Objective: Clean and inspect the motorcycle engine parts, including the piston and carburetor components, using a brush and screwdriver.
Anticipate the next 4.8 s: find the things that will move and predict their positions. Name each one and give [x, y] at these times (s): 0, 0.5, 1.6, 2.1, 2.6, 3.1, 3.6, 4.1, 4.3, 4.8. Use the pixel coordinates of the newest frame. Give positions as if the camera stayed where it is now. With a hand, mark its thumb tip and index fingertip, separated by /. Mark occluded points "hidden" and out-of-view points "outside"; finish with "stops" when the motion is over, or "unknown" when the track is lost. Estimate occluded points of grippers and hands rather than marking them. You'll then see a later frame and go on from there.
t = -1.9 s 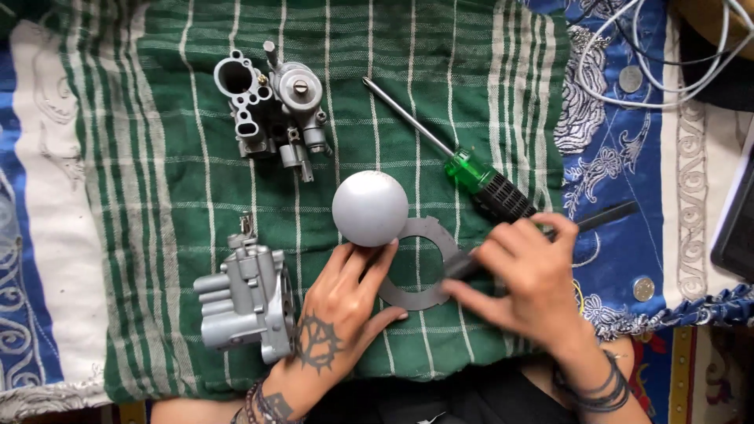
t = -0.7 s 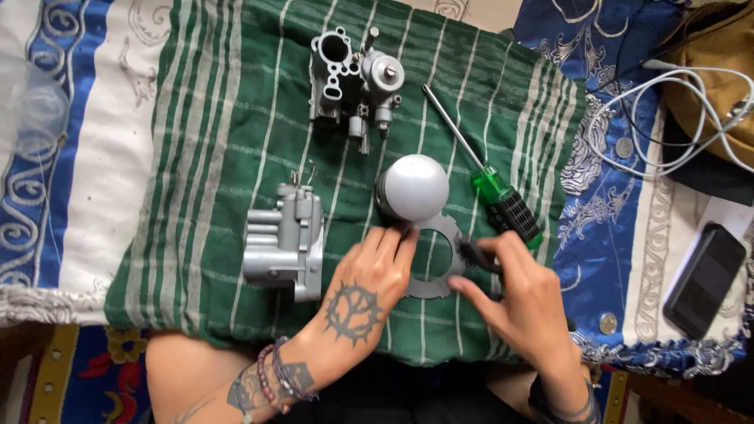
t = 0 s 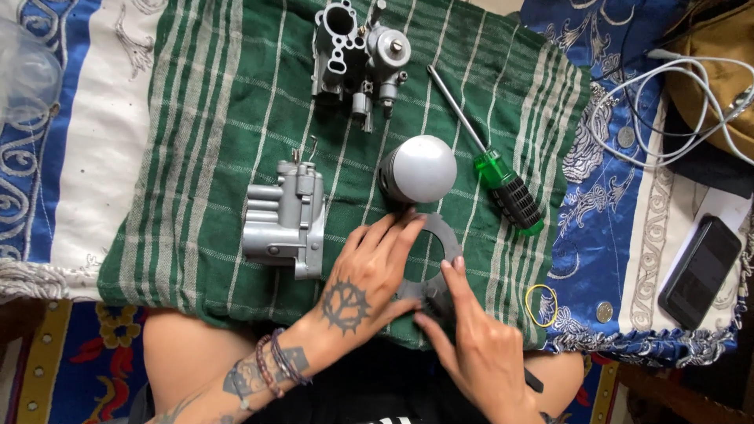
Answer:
black cleaning brush: [454, 320] [479, 279] [545, 257] [457, 150] [462, 198] stops
green and black screwdriver: [488, 157] [488, 157] [488, 157] [488, 157] [553, 153] [573, 281] [553, 271] [543, 277] [541, 274] [540, 258]
flat notched metal ring: [424, 257] [420, 253] [422, 252] [425, 257] [427, 260] [434, 273] stops
left hand: [422, 308]/[422, 218] [414, 293]/[387, 219] [411, 291]/[391, 222] [403, 291]/[398, 227] [399, 294]/[405, 230] [427, 315]/[422, 232] stops
right hand: [417, 317]/[450, 262] [467, 269]/[469, 252] [528, 248]/[536, 225] [456, 170]/[471, 148] [565, 188]/[606, 164] [648, 292]/[589, 277] [625, 297]/[569, 273] [615, 304]/[562, 283] [610, 304]/[563, 280] [596, 281]/[554, 262]

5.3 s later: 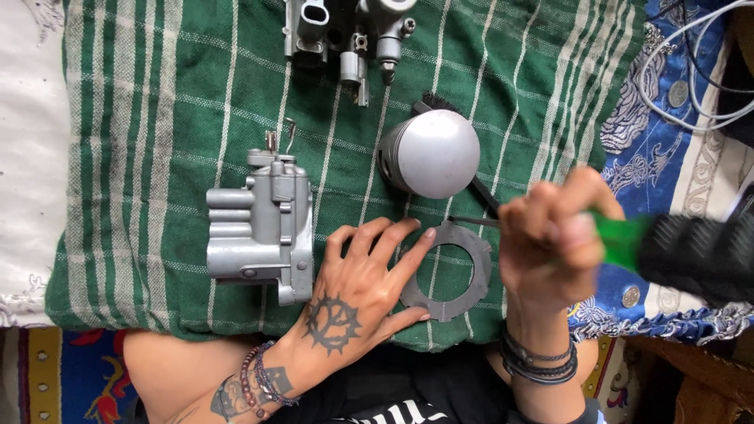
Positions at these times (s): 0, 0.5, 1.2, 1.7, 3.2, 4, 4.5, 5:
green and black screwdriver: [595, 237] [596, 284] [576, 294] [600, 314] [606, 290] [600, 302] [609, 283] [597, 308]
right hand: [560, 226]/[562, 233] [592, 280]/[580, 295] [568, 284]/[563, 301] [561, 288]/[565, 308] [562, 279]/[564, 297] [555, 287]/[557, 306] [577, 280]/[573, 300] [557, 294]/[563, 319]

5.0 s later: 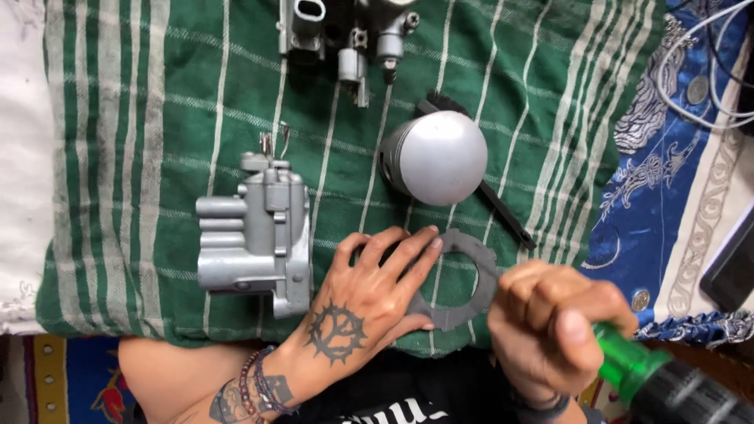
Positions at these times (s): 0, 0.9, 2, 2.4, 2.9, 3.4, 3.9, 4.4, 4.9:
green and black screwdriver: [607, 347] [752, 276] [675, 295] [645, 324] [639, 326] [645, 327] [649, 317] stops
left hand: [433, 322]/[436, 239] [446, 315]/[455, 242] [446, 218]/[440, 241] [442, 219]/[440, 240] [444, 226]/[451, 238] stops
right hand: [562, 314]/[567, 338] outside outside/[669, 286] [726, 393]/[618, 312] [677, 362]/[604, 320] [682, 362]/[609, 318] [691, 349]/[619, 309] [690, 357]/[613, 314] [683, 363]/[609, 320]

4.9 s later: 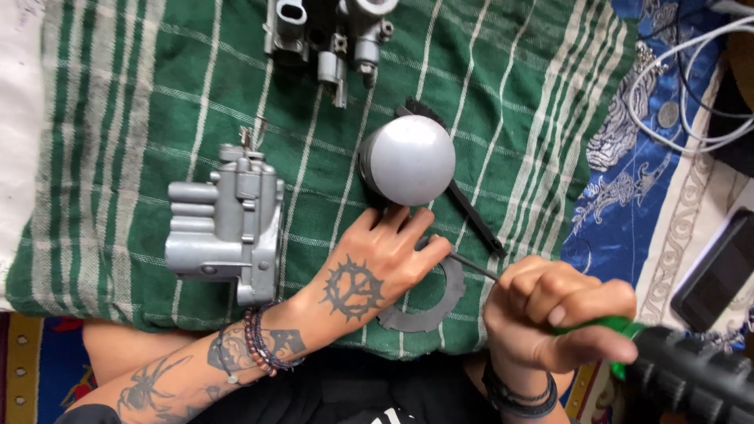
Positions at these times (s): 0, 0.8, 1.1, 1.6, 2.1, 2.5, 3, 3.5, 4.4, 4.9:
green and black screwdriver: [595, 325] [599, 333] [596, 323] [598, 326] [589, 340] [600, 320] [603, 323] [600, 322] [601, 325] [597, 332]

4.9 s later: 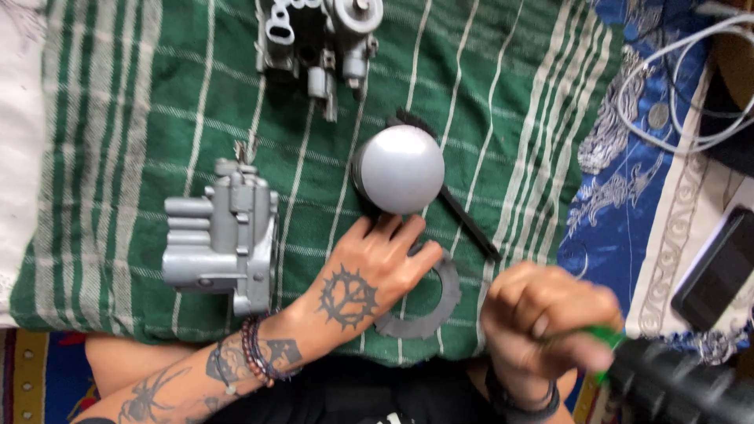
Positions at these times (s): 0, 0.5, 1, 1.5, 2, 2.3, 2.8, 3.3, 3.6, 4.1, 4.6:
right hand: [601, 366]/[545, 335] [614, 350]/[554, 324] [603, 361]/[545, 337] [627, 380]/[558, 352] [604, 370]/[547, 339] [611, 348]/[548, 330] [611, 367]/[550, 337] [598, 372]/[542, 341] [601, 369]/[546, 339] [607, 367]/[546, 338] [610, 352]/[556, 324]

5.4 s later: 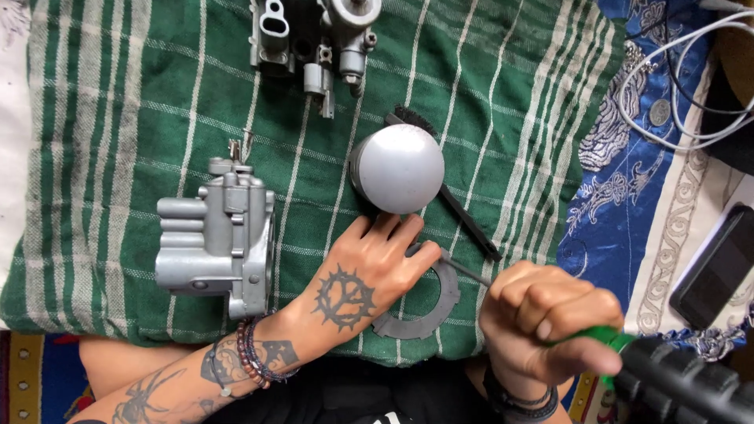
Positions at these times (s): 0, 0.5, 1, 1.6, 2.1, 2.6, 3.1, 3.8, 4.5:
green and black screwdriver: [589, 337] [590, 342] [604, 337] [607, 335] [589, 339] [628, 336] [598, 333] [593, 341] [597, 332]
left hand: [402, 237]/[413, 253] [400, 235]/[413, 251] [406, 231]/[410, 249] [421, 256]/[440, 233] [414, 245]/[428, 235] [408, 241]/[420, 238] [417, 246]/[433, 237] stops
right hand: [608, 373]/[549, 343] [611, 373]/[553, 338] [645, 367]/[578, 328] [651, 365]/[578, 332] [616, 365]/[554, 340] [680, 367]/[604, 331] [631, 366]/[565, 333] [616, 370]/[556, 337] [618, 365]/[559, 335]

